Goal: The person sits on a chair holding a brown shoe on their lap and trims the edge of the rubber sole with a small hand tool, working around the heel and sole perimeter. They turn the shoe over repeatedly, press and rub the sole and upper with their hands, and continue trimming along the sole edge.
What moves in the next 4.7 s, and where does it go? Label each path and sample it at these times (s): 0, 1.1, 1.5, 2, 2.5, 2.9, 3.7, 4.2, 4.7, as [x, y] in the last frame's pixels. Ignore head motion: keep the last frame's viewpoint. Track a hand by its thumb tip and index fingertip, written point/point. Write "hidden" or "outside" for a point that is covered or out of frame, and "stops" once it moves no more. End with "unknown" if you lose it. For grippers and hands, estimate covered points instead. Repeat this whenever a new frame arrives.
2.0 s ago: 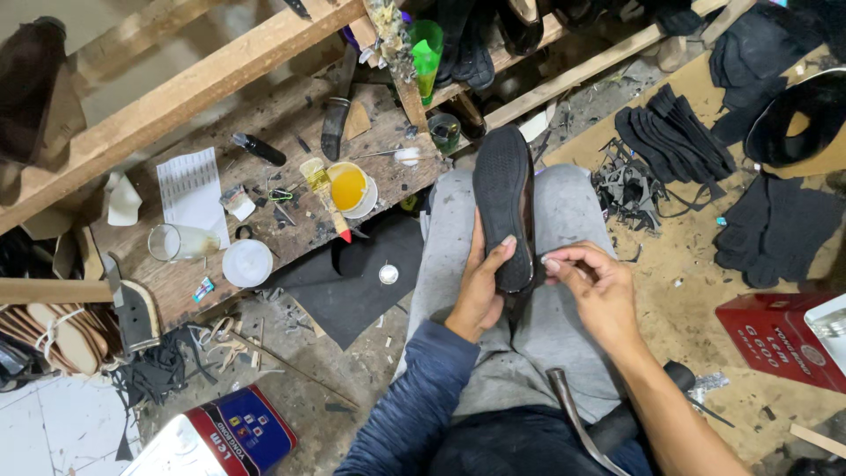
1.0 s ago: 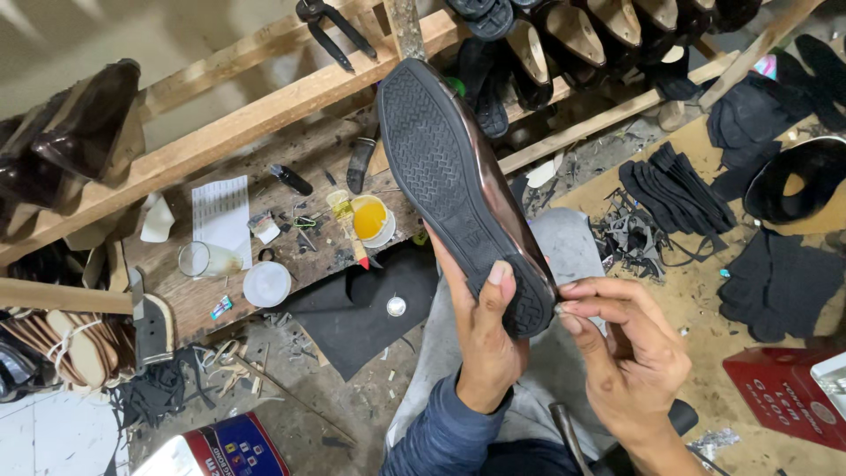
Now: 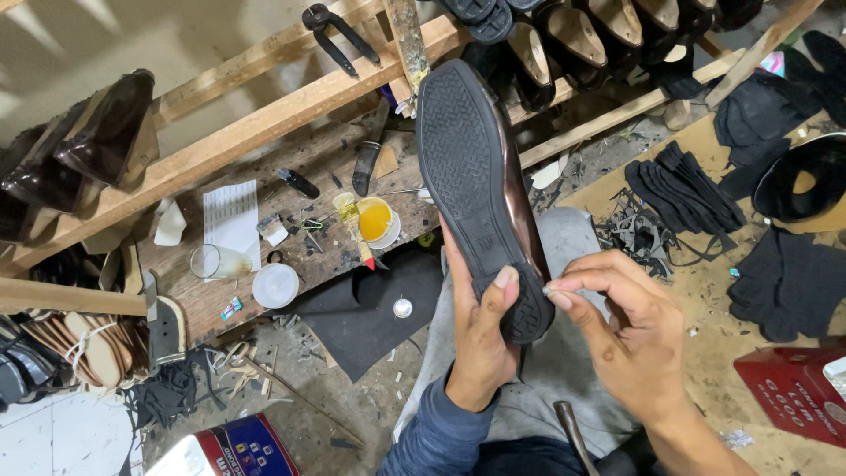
brown shoe with black rubber sole: [481, 198] [473, 214] [454, 262] [464, 298] [454, 296] [456, 297] [408, 229] [367, 282] [358, 286]
thin metal hand tool: [402, 192] [402, 192] [402, 192] [391, 188] [383, 190] [380, 181] [552, 278] [539, 292] [509, 283]
left hand: [504, 272]/[452, 211] [489, 261]/[448, 207] [458, 290]/[435, 252] [470, 346]/[444, 298] [459, 342]/[437, 302] [459, 344]/[437, 304] [475, 285]/[468, 210] [496, 313]/[449, 238] [489, 301]/[440, 248]
right hand: [557, 295]/[559, 283] [552, 299]/[545, 285] [539, 241]/[538, 238] [398, 171]/[393, 169] [383, 179]/[382, 174] [390, 175]/[385, 171] [560, 278]/[565, 266] [553, 300]/[560, 285] [531, 284]/[528, 274]

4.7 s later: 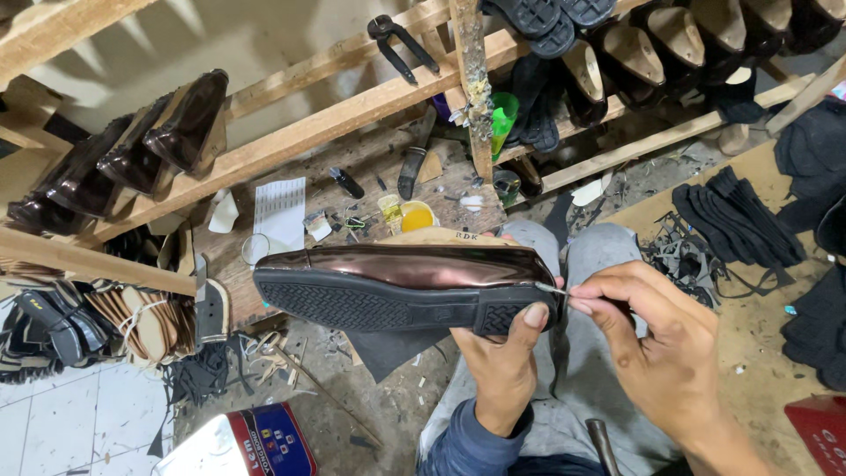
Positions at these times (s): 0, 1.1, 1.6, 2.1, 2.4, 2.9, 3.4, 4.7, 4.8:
brown shoe with black rubber sole: [410, 283] [420, 279] [432, 258] [479, 222] [489, 224] [503, 225] [510, 226] [376, 247] [389, 227]
thin metal hand tool: [562, 292] [592, 288] [575, 292] [591, 319] [587, 314] [590, 307] [618, 300] [484, 198] [515, 238]
left hand: [540, 308]/[491, 252] [543, 315]/[492, 268] [538, 315]/[496, 264] [534, 308]/[514, 257] [537, 310]/[521, 260] [542, 306]/[532, 261] [541, 312]/[537, 267] [407, 294]/[415, 266] [427, 279]/[434, 248]
right hand: [584, 296]/[583, 284] [603, 302]/[604, 283] [600, 296]/[593, 280] [618, 322]/[612, 311] [615, 319]/[612, 303] [609, 309]/[609, 293] [635, 290]/[624, 299] [471, 223]/[468, 216] [497, 262]/[490, 251]

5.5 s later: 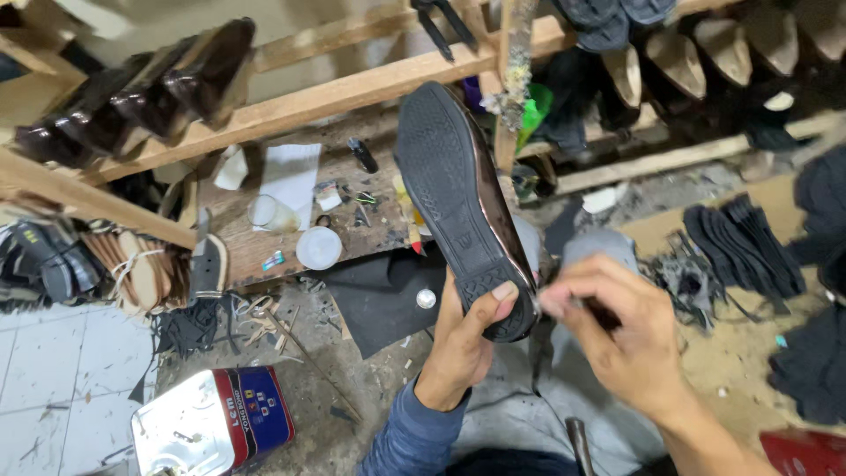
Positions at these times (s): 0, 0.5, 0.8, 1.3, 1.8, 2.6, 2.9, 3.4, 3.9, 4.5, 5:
brown shoe with black rubber sole: [465, 212] [453, 223] [438, 217] [428, 185] [392, 204] [406, 210] [453, 189] [461, 186] [464, 184] [480, 189] [524, 176]
thin metal hand tool: [582, 304] [600, 254] [557, 260] [545, 265] [522, 235] [518, 203] [528, 274] [524, 274] [526, 269] [556, 276] [593, 280]
left hand: [502, 289]/[489, 245] [482, 277]/[470, 238] [470, 273]/[460, 236] [479, 265]/[449, 214] [429, 265]/[413, 226] [430, 271]/[420, 234] [475, 265]/[461, 216] [483, 268]/[466, 212] [486, 268]/[468, 212] [496, 275]/[485, 218] [537, 275]/[530, 208]
right hand: [558, 301]/[552, 290] [579, 255]/[577, 249] [532, 279]/[530, 263] [516, 275]/[509, 263] [504, 241]/[499, 237] [509, 214]/[502, 195] [549, 268]/[547, 255] [554, 281]/[540, 262] [556, 273]/[539, 255] [571, 283]/[564, 270] [607, 295]/[600, 270]

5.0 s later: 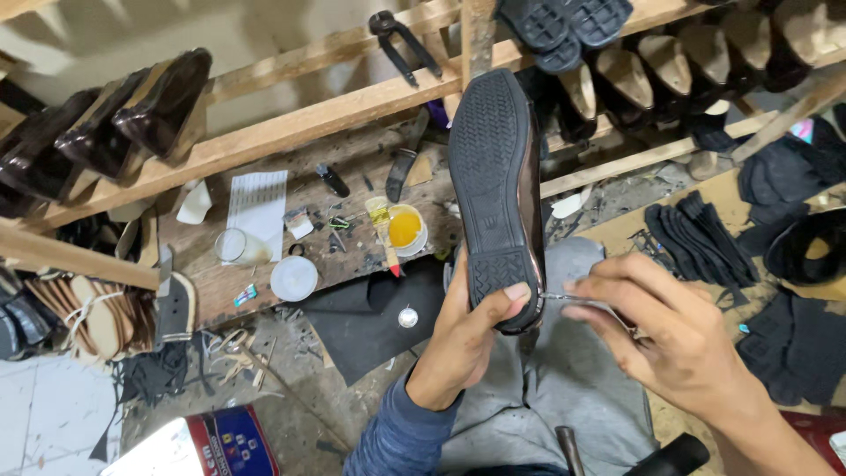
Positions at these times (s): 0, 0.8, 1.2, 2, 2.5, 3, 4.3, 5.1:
brown shoe with black rubber sole: [496, 198] [533, 206] [529, 204] [560, 215] [572, 224] [557, 220] [562, 216] [576, 220]
thin metal hand tool: [571, 297] [610, 299] [596, 317] [618, 327] [633, 332] [613, 328] [612, 338] [620, 342]
left hand: [517, 295]/[504, 228] [549, 302]/[540, 237] [546, 299]/[537, 242] [572, 314]/[563, 246] [579, 317]/[574, 254] [571, 314]/[559, 252] [569, 322]/[557, 253] [580, 329]/[573, 259]
right hand: [586, 310]/[576, 287] [624, 320]/[610, 289] [630, 325]/[616, 304] [640, 336]/[634, 319] [658, 342]/[649, 323] [637, 344]/[620, 309] [619, 358]/[619, 327] [628, 358]/[626, 351]

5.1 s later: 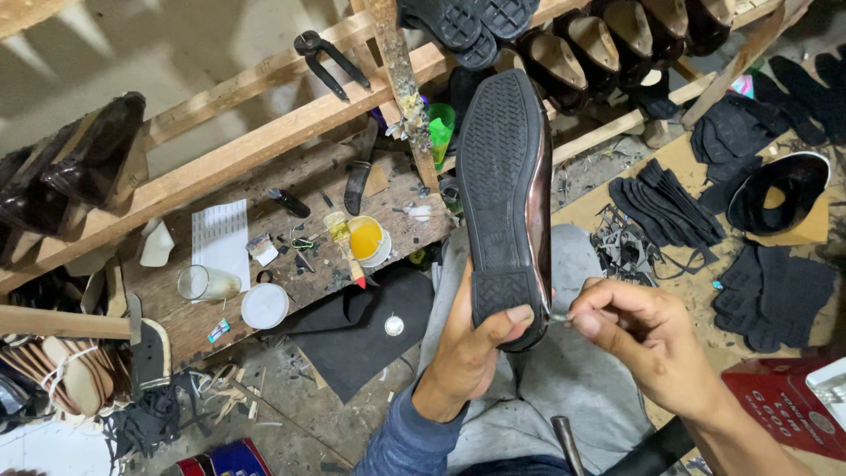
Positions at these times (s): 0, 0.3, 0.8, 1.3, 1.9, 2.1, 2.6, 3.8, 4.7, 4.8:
brown shoe with black rubber sole: [505, 208] [504, 209] [501, 208] [506, 203] [512, 207] [505, 208] [517, 215] [517, 218] [530, 212] [532, 212]
thin metal hand tool: [568, 319] [569, 325] [563, 345] [565, 321] [565, 355] [590, 320] [568, 308] [572, 318] [586, 310] [579, 306]
right hand: [577, 333]/[575, 327] [584, 331]/[578, 336] [579, 346]/[578, 343] [582, 331]/[582, 313] [591, 345]/[579, 340] [603, 330]/[598, 314] [592, 320]/[581, 298] [590, 328]/[585, 306] [592, 321]/[586, 299] [599, 319]/[590, 302]

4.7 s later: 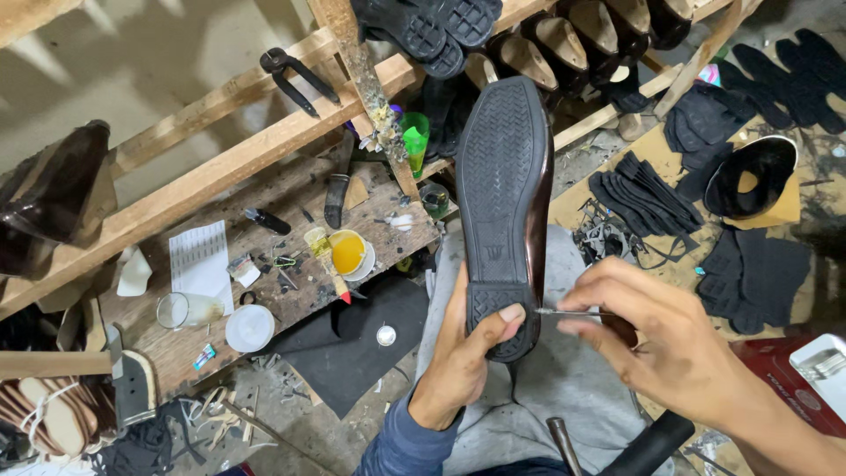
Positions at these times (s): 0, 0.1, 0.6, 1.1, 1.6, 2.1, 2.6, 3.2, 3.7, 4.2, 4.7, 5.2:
brown shoe with black rubber sole: [505, 217] [507, 217] [517, 218] [506, 222] [418, 254] [380, 275] [360, 289] [354, 284] [381, 235] [438, 204] [446, 206] [463, 205]
thin metal hand tool: [566, 312] [559, 309] [556, 322] [561, 316] [565, 301] [551, 308] [529, 313] [523, 312] [539, 304] [560, 305] [544, 317] [551, 322]
left hand: [511, 312]/[491, 244] [513, 313]/[491, 244] [512, 327]/[500, 248] [509, 325]/[495, 250] [495, 318]/[454, 238] [504, 326]/[430, 243] [499, 324]/[411, 253] [498, 319]/[410, 252] [497, 307]/[429, 240] [495, 304]/[446, 223] [508, 304]/[451, 225] [519, 315]/[463, 221]
right hand: [572, 324]/[565, 301] [579, 321]/[569, 304] [567, 334]/[570, 319] [584, 328]/[582, 314] [579, 310]/[586, 295] [569, 318]/[569, 301] [552, 320]/[544, 309] [560, 325]/[546, 309] [563, 311]/[555, 288] [592, 310]/[584, 293] [574, 323]/[566, 303] [594, 335]/[567, 306]

